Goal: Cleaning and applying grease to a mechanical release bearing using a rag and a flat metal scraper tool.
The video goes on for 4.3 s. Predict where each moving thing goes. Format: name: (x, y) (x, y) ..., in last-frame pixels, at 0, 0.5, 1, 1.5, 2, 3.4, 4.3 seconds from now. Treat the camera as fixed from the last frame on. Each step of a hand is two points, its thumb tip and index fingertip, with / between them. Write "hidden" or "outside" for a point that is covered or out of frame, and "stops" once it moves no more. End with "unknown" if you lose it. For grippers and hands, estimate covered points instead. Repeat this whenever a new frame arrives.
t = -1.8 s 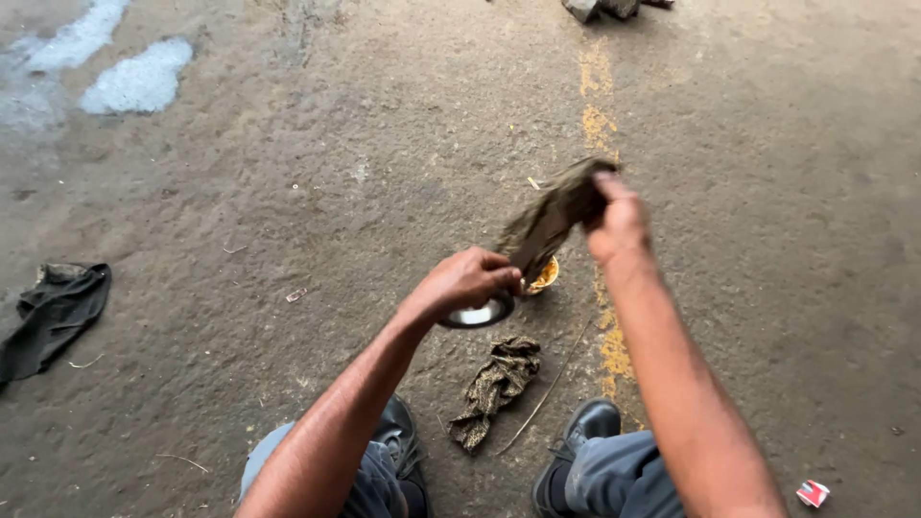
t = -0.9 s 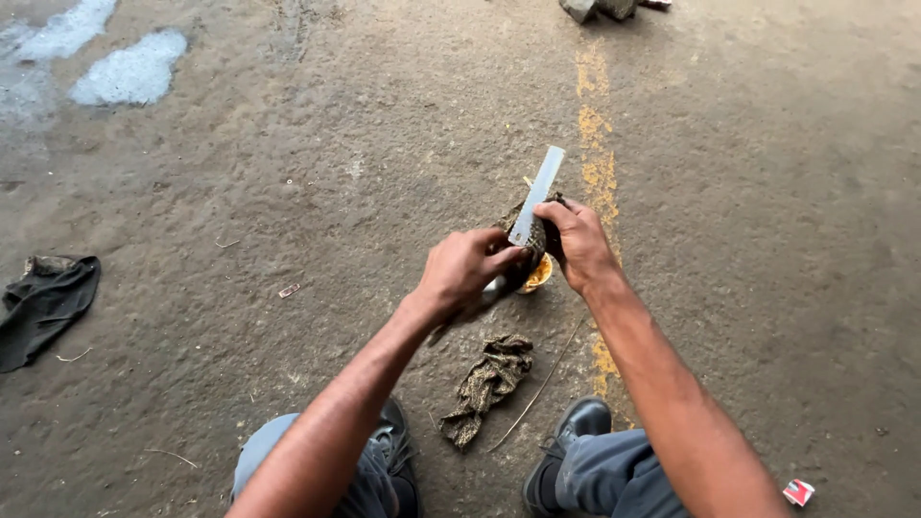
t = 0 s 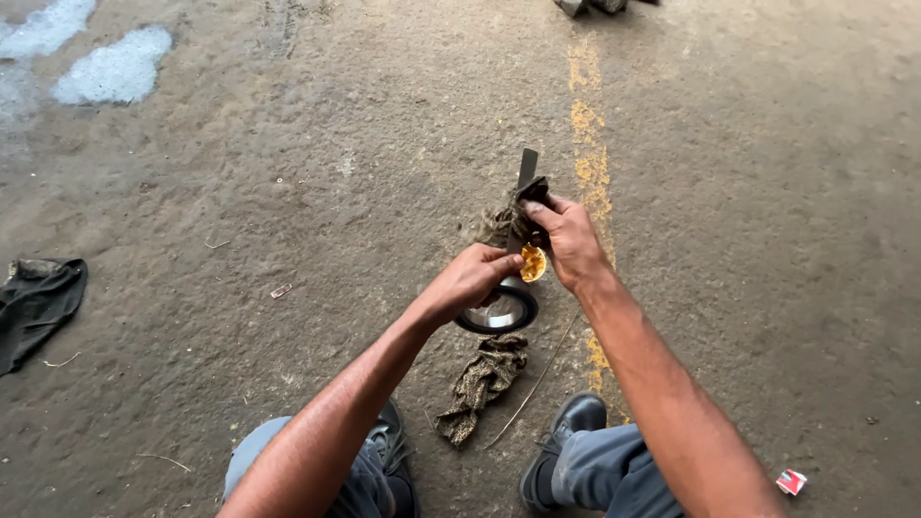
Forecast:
round metal release bearing: (497, 307) (506, 327) (487, 253) (539, 300) (501, 237) (496, 233) (456, 242)
flat serrated metal scraper blade: (522, 199) (550, 225) (448, 145) (508, 202) (612, 183) (569, 198) (505, 206)
dirty olive patterned rag: (511, 219) (577, 232) (499, 261) (425, 289) stops
dirty olive patterned rag: (482, 387) (482, 387) (482, 387) (482, 387) (482, 387) (482, 387) (460, 400)
left hand: (519, 257)/(518, 278) (533, 289)/(531, 303) (464, 191)/(469, 218) (520, 235)/(521, 265) (468, 198)/(482, 213) (494, 186)/(501, 186) (451, 191)/(454, 197)
right hand: (527, 208)/(519, 205) (640, 159)/(629, 153) (490, 227)/(484, 215) (499, 223)/(493, 194) (618, 172)/(614, 165) (557, 193)/(574, 183) (487, 350)/(487, 350)

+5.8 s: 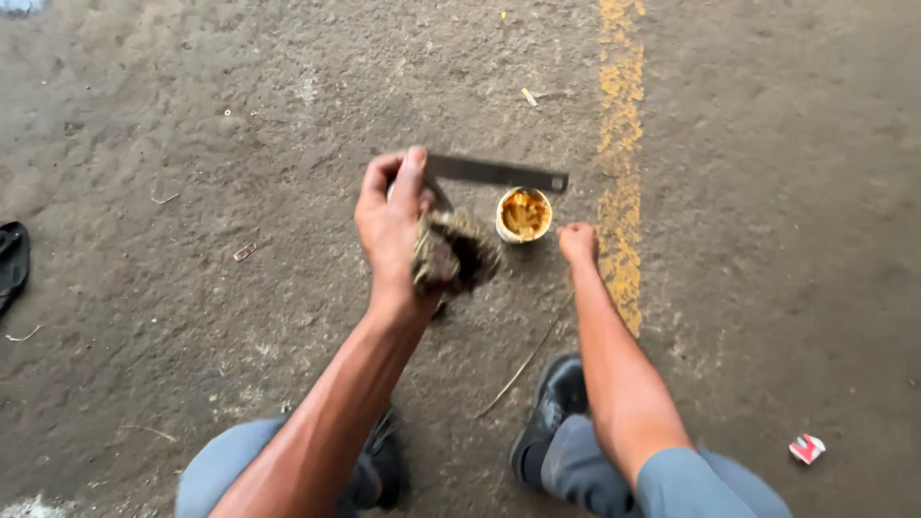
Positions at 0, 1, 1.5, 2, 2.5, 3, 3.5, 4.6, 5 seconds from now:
round metal release bearing: (435, 199) hidden hidden hidden hidden (399, 239) (435, 204) (483, 277) (485, 283)
flat serrated metal scraper blade: (492, 173) (755, 253) (877, 361) (891, 265) (677, 198) (512, 147) (448, 143) (521, 237) (549, 246)
dirty olive patterned rag: (455, 259) (727, 346) (831, 414) outside (574, 498) (556, 365) (497, 310) (426, 429) (426, 429)
small white cup of yellow grease: (524, 216) (796, 337) (644, 443) outside hidden hidden hidden hidden hidden
left hand: (411, 154)/(417, 162) (721, 191)/(711, 198) (875, 279)/(853, 281) (835, 179)/(809, 180) (500, 206)/(506, 217) (394, 124)/(405, 142) (439, 122)/(453, 133) (509, 203)/(520, 209) (521, 202)/(512, 231)
right hand: (560, 229)/(567, 225) (795, 365)/(791, 372) (639, 470)/(647, 474) (878, 345)/(848, 265) (587, 246)/(585, 214) (578, 215)/(555, 194) (536, 244)/(545, 234) (513, 212)/(504, 184) (520, 221)/(520, 210)

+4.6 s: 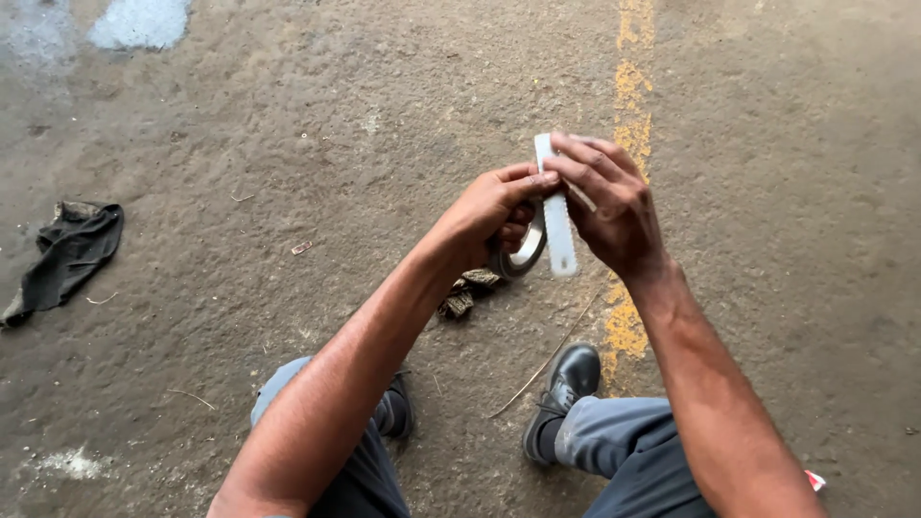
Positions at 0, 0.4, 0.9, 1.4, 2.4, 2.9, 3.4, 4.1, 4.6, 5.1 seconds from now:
round metal release bearing: (520, 239) (523, 237) (539, 189) (541, 194) (503, 171) (493, 164) (494, 168) (501, 172) (498, 167) (510, 174)
flat serrated metal scraper blade: (555, 204) (579, 209) (603, 158) (678, 119) (631, 141) (591, 176) (577, 183) (588, 177) (586, 182) (596, 175)
left hand: (548, 175)/(556, 184) (561, 167)/(550, 197) (522, 138)/(549, 133) (499, 155)/(528, 162) (453, 160)/(475, 164) (446, 155)/(467, 161) (454, 156)/(471, 161) (459, 160)/(479, 164) (456, 155)/(474, 157) (466, 158)/(487, 165)
right hand: (551, 184)/(547, 156) (557, 190)/(558, 176) (584, 154)/(567, 152) (634, 129)/(636, 124) (583, 139)/(580, 132) (551, 170)/(557, 146) (542, 174)/(541, 153) (553, 168)/(554, 147) (553, 172)/(549, 150) (564, 167)/(558, 147)

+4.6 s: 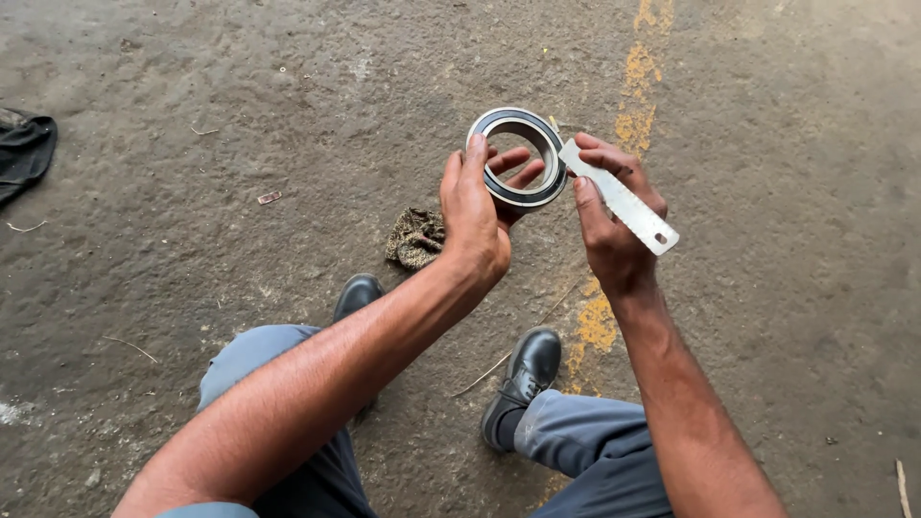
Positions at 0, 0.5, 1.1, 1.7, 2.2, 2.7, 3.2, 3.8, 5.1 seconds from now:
round metal release bearing: (517, 158) (528, 168) (559, 194) (553, 221) (532, 178) (538, 183) (555, 204) (562, 221) (536, 197)
flat serrated metal scraper blade: (619, 197) (630, 189) (657, 179) (655, 180) (652, 181) (652, 182) (644, 179) (638, 180) (605, 204)
left hand: (473, 137)/(490, 142) (483, 142)/(503, 153) (509, 136)/(539, 168) (522, 140)/(548, 191) (494, 124)/(512, 152) (495, 128)/(515, 153) (516, 133)/(543, 170) (521, 147)/(564, 189) (487, 136)/(528, 153)
right hand: (582, 178)/(585, 153) (594, 174)/(592, 150) (619, 170)/(617, 147) (615, 179)/(614, 159) (620, 164)/(625, 142) (616, 163)/(616, 145) (609, 162)/(613, 143) (599, 175)/(599, 157) (556, 202)/(550, 186)

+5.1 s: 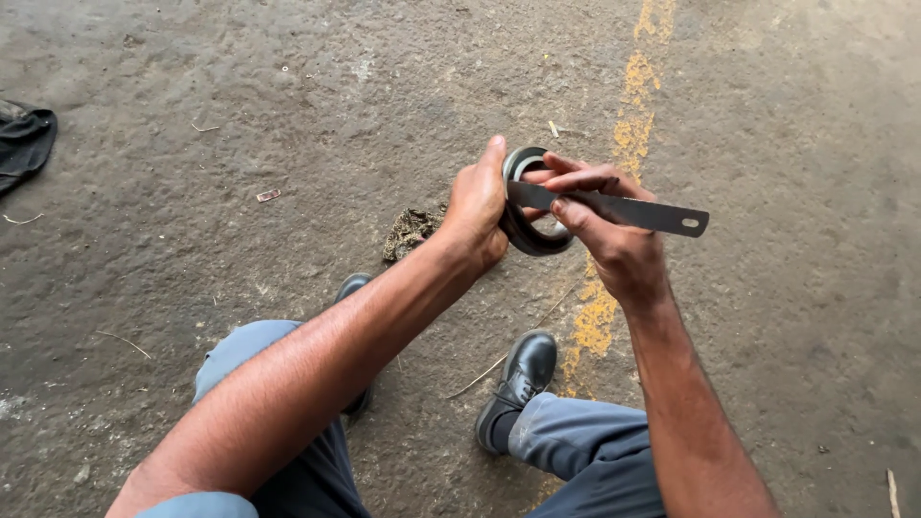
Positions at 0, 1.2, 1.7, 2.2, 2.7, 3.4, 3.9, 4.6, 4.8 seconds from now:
round metal release bearing: (537, 200) (551, 198) (569, 214) (557, 201) (548, 199) (544, 184) (544, 181) (530, 167) (526, 164)
flat serrated metal scraper blade: (607, 207) (619, 149) (690, 172) (697, 184) (684, 192) (697, 185) (689, 183) (671, 196) (664, 197)
left hand: (491, 138)/(530, 156) (499, 148)/(547, 173) (531, 156)/(566, 170) (525, 142)/(553, 161) (522, 142)/(545, 165) (513, 131)/(533, 149) (510, 126)/(533, 146) (491, 119)/(514, 131) (484, 119)/(510, 129)
right hand: (559, 204)/(553, 188) (646, 159)/(637, 147) (657, 154)/(671, 131) (653, 170)/(651, 159) (634, 180)/(629, 170) (655, 164)/(651, 151) (646, 164)/(642, 154) (624, 181)/(619, 172) (617, 181)/(614, 174)

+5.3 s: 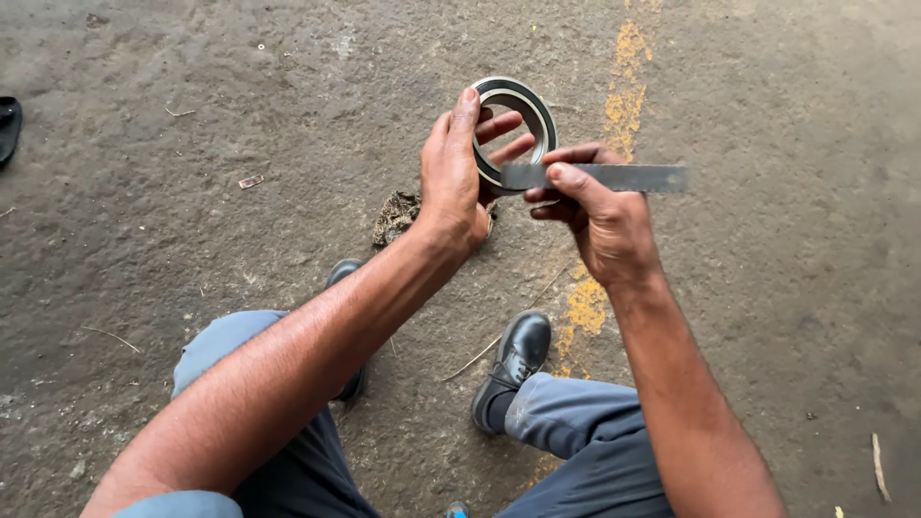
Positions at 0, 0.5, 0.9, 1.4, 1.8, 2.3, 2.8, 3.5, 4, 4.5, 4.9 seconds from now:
round metal release bearing: (509, 134) (491, 132) (496, 120) (582, 172) (578, 175) (566, 180) (537, 170) (533, 157) (526, 153) (524, 149) (533, 153)
flat serrated metal scraper blade: (594, 177) (522, 272) (656, 198) (664, 196) (657, 181) (648, 178) (669, 156) (668, 162) (664, 168) (650, 173) (651, 172)
left hand: (462, 92)/(487, 103) (434, 92)/(469, 109) (427, 88)/(473, 99) (519, 115)/(583, 151) (510, 126)/(577, 149) (536, 139)/(525, 130) (489, 105)/(560, 132) (484, 111)/(528, 108) (473, 110)/(517, 104) (469, 107)/(511, 99) (477, 109)/(521, 105)
right hand: (561, 169)/(557, 157) (482, 232)/(485, 220) (624, 177)/(622, 170) (650, 143)/(636, 127) (645, 143)/(632, 130) (637, 154)/(634, 137) (652, 133)/(651, 104) (641, 133)/(645, 117) (633, 138)/(637, 120) (621, 143)/(622, 125) (625, 140)/(624, 123)

